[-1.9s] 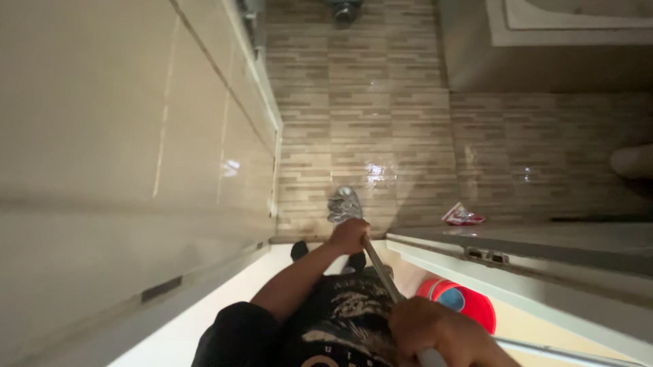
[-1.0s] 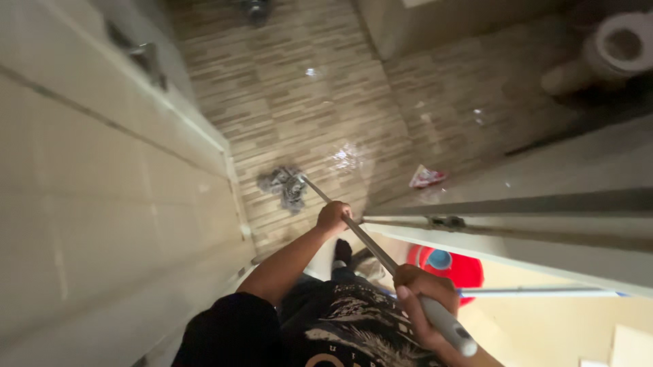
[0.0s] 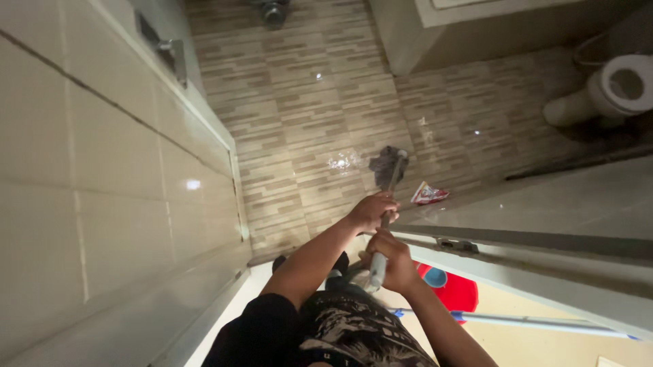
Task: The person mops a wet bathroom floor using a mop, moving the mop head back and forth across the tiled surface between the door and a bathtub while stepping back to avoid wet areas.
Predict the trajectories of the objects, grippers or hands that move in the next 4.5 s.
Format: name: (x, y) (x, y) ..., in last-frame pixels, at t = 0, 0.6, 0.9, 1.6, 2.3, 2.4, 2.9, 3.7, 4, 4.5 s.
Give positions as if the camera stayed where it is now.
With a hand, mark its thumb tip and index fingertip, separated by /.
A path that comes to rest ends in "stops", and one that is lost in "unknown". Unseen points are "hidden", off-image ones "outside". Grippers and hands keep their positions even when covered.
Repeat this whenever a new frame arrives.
grey string mop with long handle: (390, 194) (308, 222) (277, 231) (285, 223) (316, 223) (320, 222) (361, 211) (411, 213) (431, 222) (411, 249)
left hand: (396, 216)/(392, 215) (328, 253)/(322, 252) (301, 247)/(294, 249) (314, 237)/(305, 236) (318, 207)/(313, 209) (325, 208)/(321, 204) (374, 227)/(377, 226) (407, 243)/(411, 217) (411, 257)/(414, 231) (421, 283)/(403, 269)
right hand: (362, 258)/(371, 255) (325, 354)/(337, 337) (293, 342)/(304, 331) (324, 328)/(349, 317) (341, 287)/(350, 282) (341, 295)/(351, 290) (380, 305)/(397, 316) (390, 265)/(396, 265) (415, 268)/(418, 273) (403, 347)/(420, 357)

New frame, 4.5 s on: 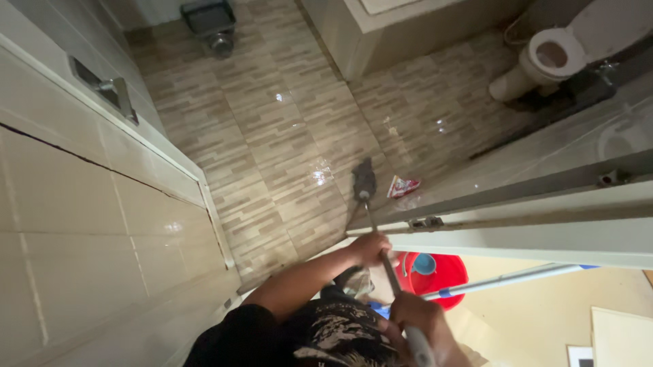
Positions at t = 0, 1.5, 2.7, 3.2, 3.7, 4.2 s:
grey string mop with long handle: (375, 232) (263, 263) (362, 207) (325, 224) (243, 281) (214, 309)
left hand: (395, 264)/(377, 256) (310, 256)/(302, 259) (359, 246)/(366, 231) (325, 257)/(321, 256) outside outside
right hand: (379, 321)/(397, 326) (333, 339)/(356, 313) (326, 259)/(334, 253) (315, 245)/(311, 222) (238, 300)/(239, 299) (224, 306)/(231, 305)

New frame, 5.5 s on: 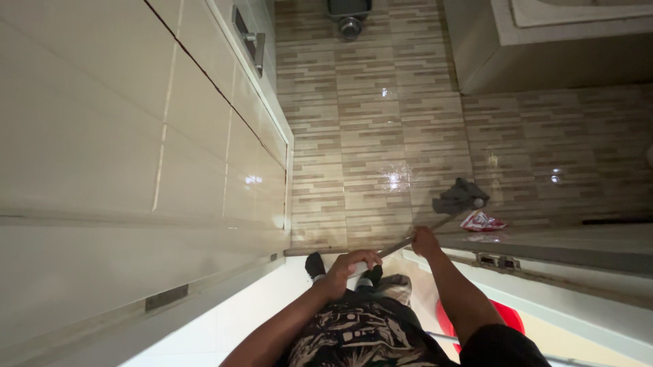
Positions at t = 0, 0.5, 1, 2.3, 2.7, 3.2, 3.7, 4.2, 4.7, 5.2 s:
grey string mop with long handle: (408, 242) (353, 251) (295, 271) (342, 257) (378, 239) (375, 248) (311, 278) (289, 282) (344, 272) (409, 236)
left hand: (351, 262)/(369, 268) (263, 328)/(288, 337) outside (237, 313)/(262, 313) (303, 270)/(317, 278) (303, 284)/(316, 297) outside outside (258, 355)/(278, 350) (361, 264)/(366, 268)
right hand: (406, 232)/(407, 228) (348, 247)/(347, 249) (281, 270)/(293, 270) (343, 254)/(345, 251) (378, 237)/(379, 236) (374, 239)/(376, 240) (297, 276)/(311, 279) (278, 291)/(290, 291) (341, 273)/(337, 270) (401, 233)/(403, 234)

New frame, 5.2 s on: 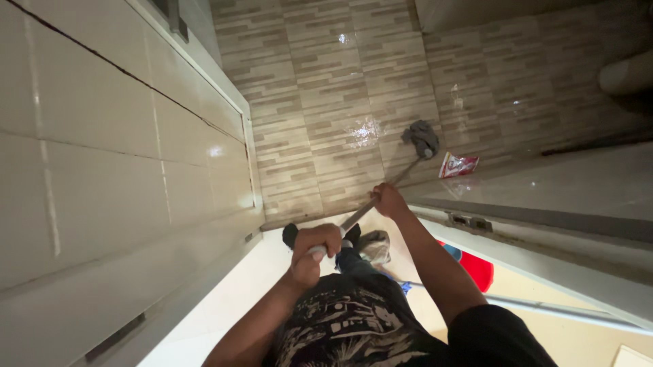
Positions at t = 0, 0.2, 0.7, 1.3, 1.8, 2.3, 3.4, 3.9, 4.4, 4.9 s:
grey string mop with long handle: (375, 201) (371, 204) (365, 207) (385, 197) (326, 234) (338, 193) (397, 184) (374, 98) (377, 40) (386, 119)
left hand: (318, 256)/(327, 254) (303, 277)/(309, 279) (305, 260)/(307, 264) (347, 287)/(341, 279) outside (325, 336)/(312, 320) (411, 238)/(407, 235) (377, 158)/(380, 135) (367, 143)/(351, 109) (398, 164)/(402, 154)
right hand: (369, 193)/(371, 194) (363, 205)/(364, 206) (361, 200)/(363, 203) (374, 190)/(381, 190) (318, 232)/(327, 235) (327, 182)/(335, 177) (403, 287)/(408, 282) (379, 173)/(380, 160) (376, 110)/(372, 96) (402, 197)/(406, 199)

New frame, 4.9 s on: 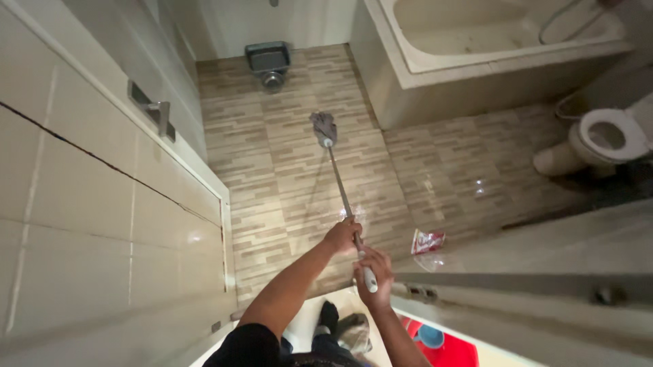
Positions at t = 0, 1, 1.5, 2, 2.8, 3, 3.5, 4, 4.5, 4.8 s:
grey string mop with long handle: (343, 199) (347, 314) (314, 269) (327, 186) (309, 182) (322, 205) (336, 239) (351, 297) (342, 309) (315, 312)
left hand: (360, 238)/(363, 230) (377, 364)/(366, 355) (328, 290)/(328, 291) (335, 221)/(339, 204) (319, 219)/(318, 216) (340, 249)/(333, 241) (347, 264)/(344, 255) (377, 337)/(365, 331) (366, 338)/(363, 332) (341, 336)/(336, 329)
right hand: (357, 262)/(361, 263) outside (332, 361)/outside (336, 239)/(334, 237) (307, 260)/(296, 236) (321, 297)/(321, 276) (348, 320)/(354, 323) outside outside outside

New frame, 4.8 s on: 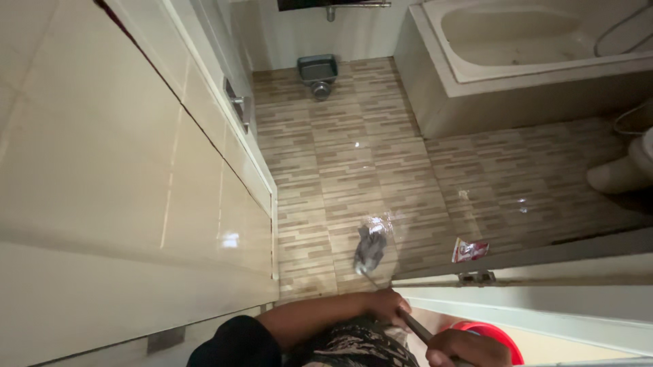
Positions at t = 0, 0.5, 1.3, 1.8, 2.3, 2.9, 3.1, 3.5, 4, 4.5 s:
grey string mop with long handle: (385, 298) (364, 256) (355, 140) (360, 181) (369, 248) (365, 264) (361, 231) (339, 190) (332, 158) (348, 189)
left hand: (401, 329)/(396, 322) (370, 260)/(364, 260) (357, 209)/(347, 187) (367, 213)/(361, 184) (393, 289)/(389, 286) (364, 279)/(361, 277) (362, 234)/(357, 234) (341, 203)/(342, 189) (339, 212)/(338, 181) (371, 221)/(359, 219)
right hand: (435, 357)/(444, 359) (394, 323)/(386, 314) (354, 176)/(355, 171) (382, 239)/(377, 216) (415, 288)/(417, 276) (409, 294)/(413, 293) (381, 277)/(387, 276) (347, 240)/(356, 236) (339, 218)/(334, 206) (381, 261)/(374, 246)

